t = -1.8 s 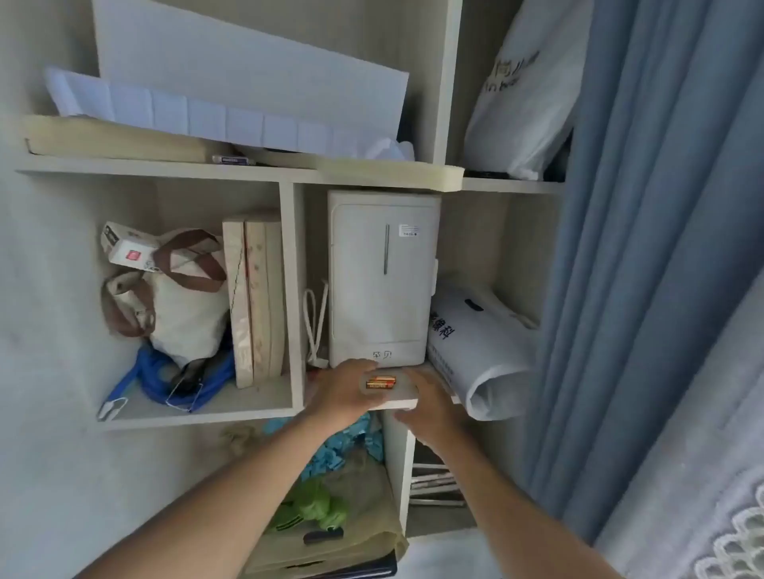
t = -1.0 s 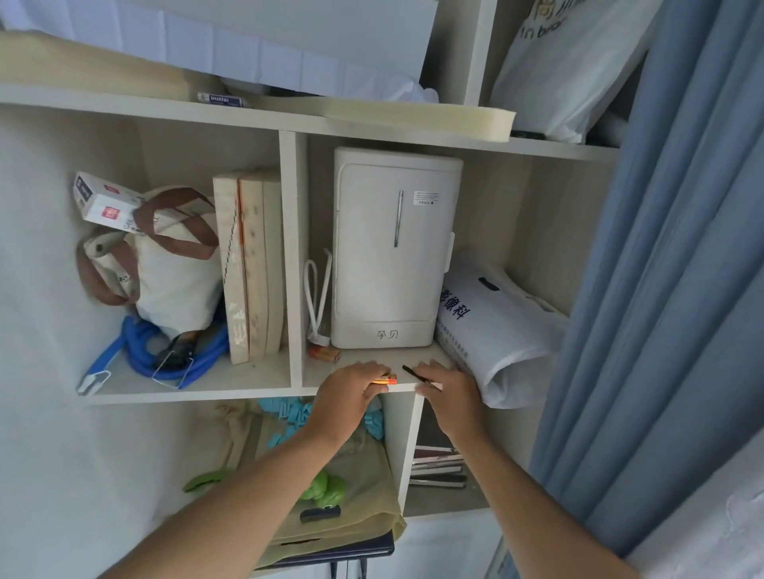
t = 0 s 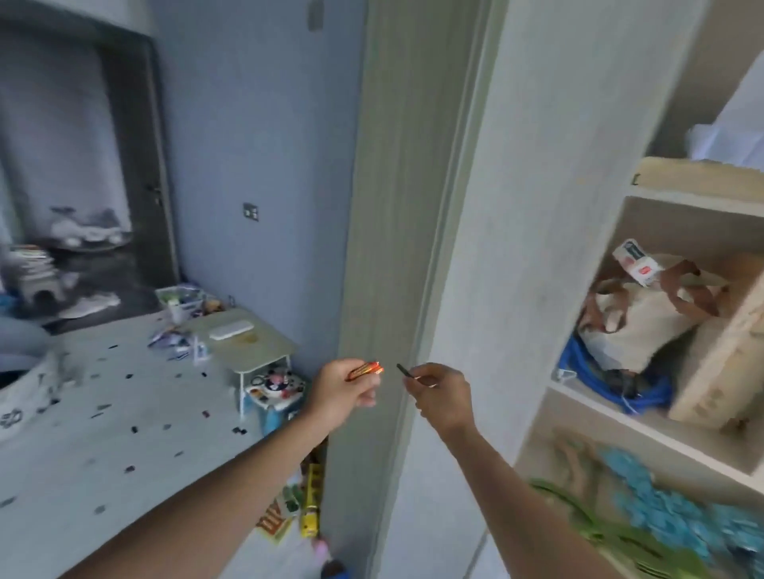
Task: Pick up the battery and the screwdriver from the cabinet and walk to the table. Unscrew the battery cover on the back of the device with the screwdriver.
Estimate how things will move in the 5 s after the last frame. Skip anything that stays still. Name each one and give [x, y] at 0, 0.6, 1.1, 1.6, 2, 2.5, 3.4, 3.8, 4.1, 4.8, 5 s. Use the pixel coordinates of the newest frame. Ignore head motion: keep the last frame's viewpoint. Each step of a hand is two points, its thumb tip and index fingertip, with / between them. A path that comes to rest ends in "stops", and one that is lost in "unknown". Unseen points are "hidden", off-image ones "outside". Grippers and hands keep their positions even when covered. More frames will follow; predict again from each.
orange AA battery: [364, 368] [125, 345] [136, 304] [152, 293] [173, 295] [199, 303] [227, 351] [227, 355] [227, 352] [222, 340] [222, 340]
orange AA battery: [369, 372] [130, 348] [139, 306] [153, 295] [174, 295] [198, 303] [226, 349] [225, 353] [224, 350] [221, 342] [221, 342]
small black screwdriver: [412, 376] [188, 336] [169, 298] [176, 290] [190, 290] [206, 300] [234, 331] [235, 333] [237, 328] [233, 316] [238, 316]
left hand: [372, 383]/[376, 381] [133, 353]/[137, 353] [142, 304]/[144, 305] [157, 293]/[156, 295] [177, 292]/[177, 294] [199, 300]/[202, 302] [224, 348]/[230, 347] [222, 354]/[232, 349] [222, 351]/[232, 347] [225, 315]/[228, 312] [235, 313]/[240, 311]
right hand: [407, 384]/[407, 383] [188, 345]/[185, 343] [167, 302]/[165, 301] [175, 291]/[176, 290] [189, 291]/[190, 291] [205, 301]/[206, 301] [232, 333]/[233, 331] [232, 333]/[233, 333] [235, 330]/[235, 329] [233, 316]/[233, 317] [237, 317]/[237, 317]

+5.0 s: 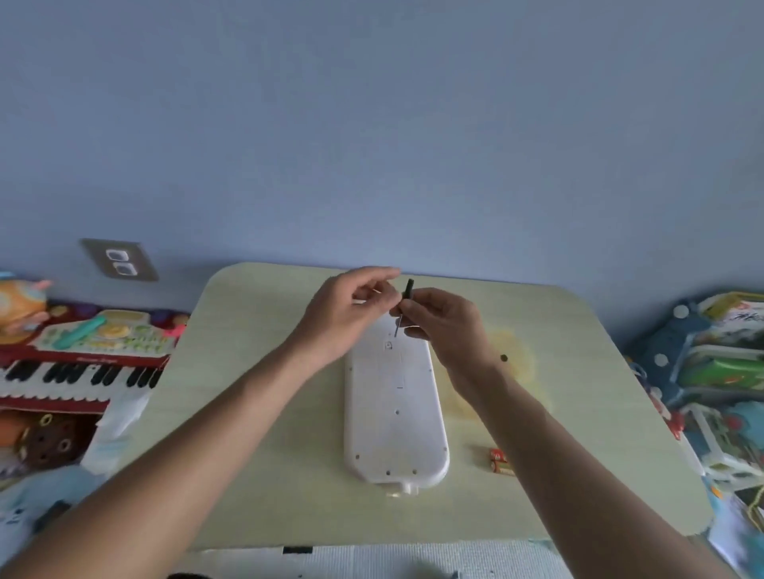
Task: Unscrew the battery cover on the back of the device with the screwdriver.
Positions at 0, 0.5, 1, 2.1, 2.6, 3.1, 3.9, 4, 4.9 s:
small black screwdriver: [403, 306] [390, 328] [393, 330] [393, 333] [395, 332] [416, 321] [414, 336] [414, 336] [569, 410]
white battery cover: [393, 368] [393, 368] [393, 368] [393, 368] [393, 368] [393, 368] [393, 370] [391, 375] [294, 392]
left hand: [393, 299]/[398, 280] [399, 303]/[409, 298] [405, 311]/[405, 308] [413, 315]/[401, 309] [419, 317]/[403, 310] [402, 367]/[384, 343] [401, 368]/[387, 352] [398, 369]/[388, 350] [300, 387]/[297, 365]
right hand: [405, 308]/[396, 308] [397, 318]/[385, 320] [390, 320]/[386, 322] [389, 329]/[390, 324] [391, 325]/[392, 331] [412, 322]/[408, 322] [411, 333]/[405, 341] [410, 332]/[404, 339] [564, 410]/[563, 403]

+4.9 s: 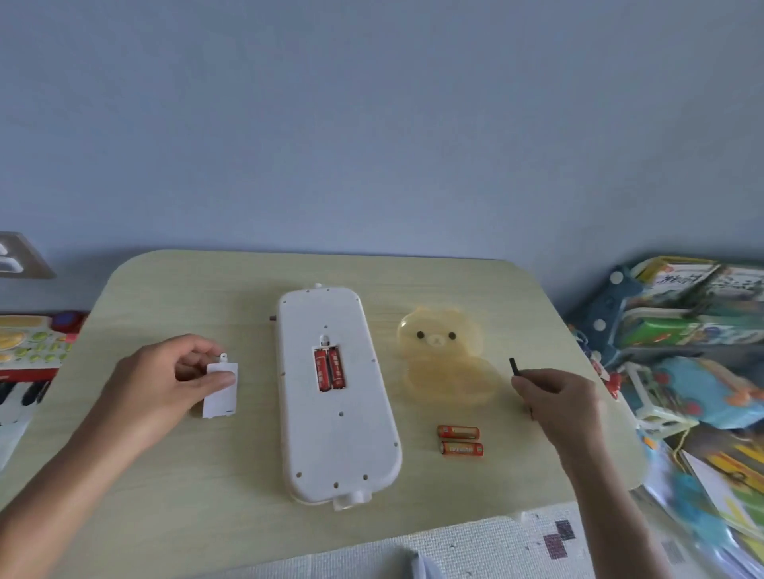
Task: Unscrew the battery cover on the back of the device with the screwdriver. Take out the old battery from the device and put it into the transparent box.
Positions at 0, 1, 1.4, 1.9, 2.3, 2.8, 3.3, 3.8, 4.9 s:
small black screwdriver: [519, 380] [512, 386] [520, 395] stops
red AA battery: [322, 369] [322, 369] [322, 369] [323, 372] [323, 370] [325, 369] [325, 365] [410, 347] [438, 379]
red AA battery: [337, 367] [337, 367] [337, 367] [337, 368] [336, 368] [339, 372] [359, 356] [443, 342] [459, 383]
left hand: [231, 383]/[224, 358] [230, 381]/[224, 360] [322, 350]/[318, 334] [318, 357]/[319, 348] [321, 357]/[323, 346] [325, 359]/[339, 338] [333, 366]/[332, 350] [407, 342]/[408, 322] [438, 423]/[419, 304]
right hand: [515, 380]/[514, 373] [512, 386]/[514, 383] [372, 356]/[365, 343] [333, 377]/[345, 372] [344, 368]/[331, 358] [348, 370]/[326, 375] [352, 370]/[339, 362] [442, 338]/[439, 320] [467, 385]/[485, 326]

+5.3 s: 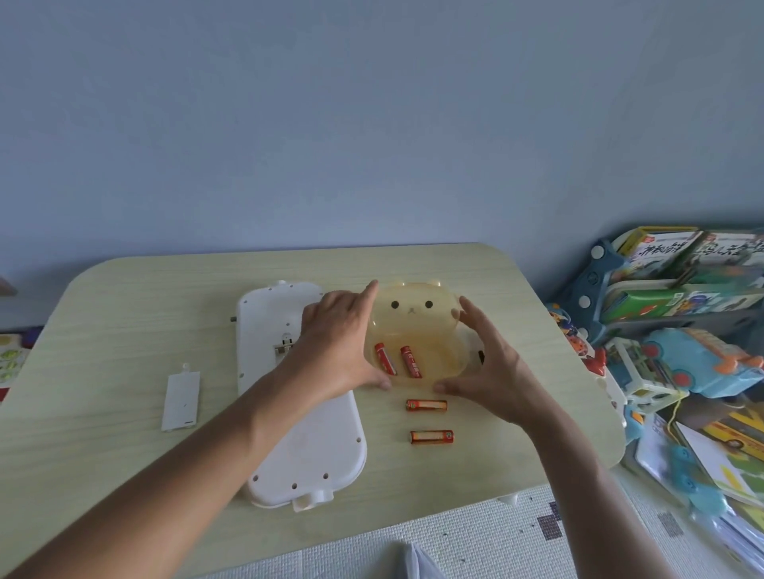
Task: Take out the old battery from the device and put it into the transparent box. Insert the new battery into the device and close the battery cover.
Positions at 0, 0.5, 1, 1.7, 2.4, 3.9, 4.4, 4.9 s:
orange AA battery: [426, 406] [426, 406] [426, 406] [422, 367] [339, 317] [273, 377] [264, 369] [260, 373]
orange AA battery: [431, 437] [431, 437] [431, 437] [429, 435] [389, 360] [280, 352] [266, 367] [265, 370]
left hand: [397, 387]/[376, 278] [403, 346]/[396, 318] [405, 330]/[401, 311] [421, 386]/[416, 358] [357, 332]/[357, 322] [283, 371]/[284, 353] [285, 387]/[268, 335] [286, 389]/[270, 331]
right hand: [434, 392]/[462, 297] [439, 359]/[451, 315] [442, 330]/[452, 316] [434, 452]/[427, 418] [390, 364]/[392, 354] [298, 348]/[290, 329] [297, 379]/[292, 365] [294, 381]/[298, 319]

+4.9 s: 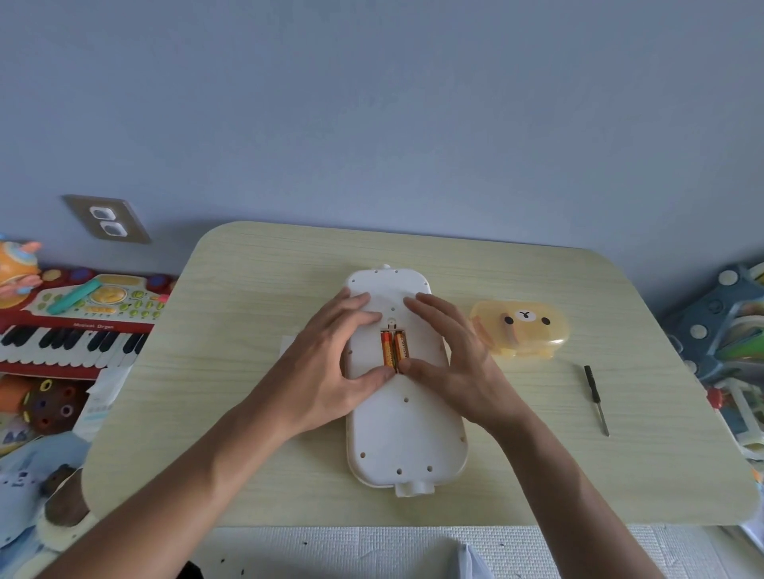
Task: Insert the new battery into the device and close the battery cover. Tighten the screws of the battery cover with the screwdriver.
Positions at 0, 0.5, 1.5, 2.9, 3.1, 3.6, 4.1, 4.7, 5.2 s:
small black screwdriver: [596, 399] [596, 399] [596, 399] [596, 399] [596, 399] [596, 387] [595, 377] [446, 311] [419, 295]
white battery cover: [286, 346] [286, 346] [404, 338] [400, 350] [401, 350] [411, 350] stops
left hand: [394, 370]/[381, 310] [336, 341]/[329, 298] [399, 332]/[415, 301] [395, 359]/[397, 346] [396, 360]/[392, 341] [409, 380]/[383, 291] [415, 379]/[390, 291] stops
right hand: [398, 363]/[406, 302] [395, 359]/[399, 304] [390, 396]/[389, 306] [393, 396]/[402, 304] [396, 397]/[402, 303] [560, 325]/[556, 316] [593, 377]/[596, 373] [466, 291]/[461, 290] [434, 278]/[433, 277]

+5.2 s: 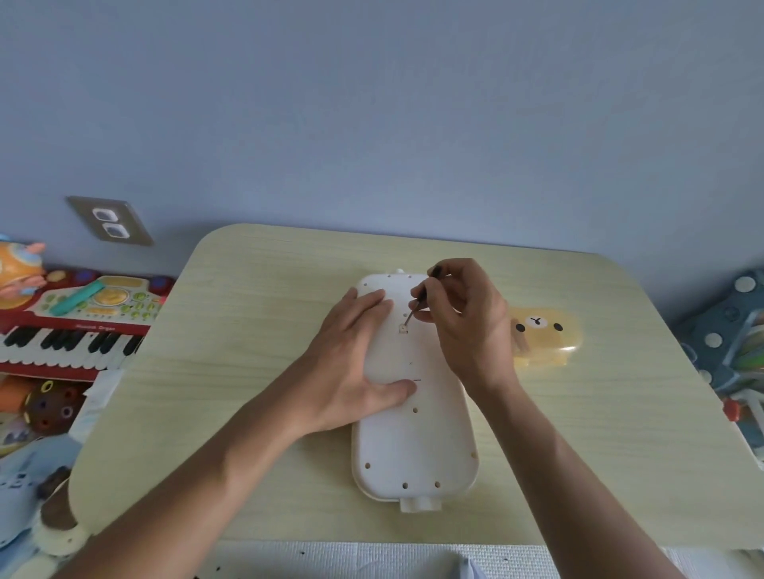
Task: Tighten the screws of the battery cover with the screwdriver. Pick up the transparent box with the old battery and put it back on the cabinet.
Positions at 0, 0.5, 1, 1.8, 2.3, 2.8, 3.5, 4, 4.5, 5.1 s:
small black screwdriver: [419, 300] [413, 305] [409, 311] [412, 301] [410, 308] [416, 303] [603, 343] [594, 340] [670, 235] hidden
translucent yellow bear box: [541, 334] [541, 334] [541, 334] [541, 334] [541, 334] [541, 334] [550, 333] [549, 328] [630, 188] hidden
left hand: [415, 386]/[389, 295] [414, 384]/[387, 293] [439, 284]/[426, 279] [436, 291]/[438, 274] [434, 285]/[437, 272] [423, 280]/[451, 257] [523, 384]/[499, 295] [529, 367]/[509, 306] [611, 241]/[573, 198] unknown
right hand: [435, 282]/[434, 281] [426, 291]/[426, 287] [405, 295]/[413, 297] [408, 297]/[415, 308] [403, 297]/[404, 294] [407, 293]/[419, 312] [583, 331]/[595, 321] [566, 333]/[563, 329] [635, 230]/[629, 221] unknown

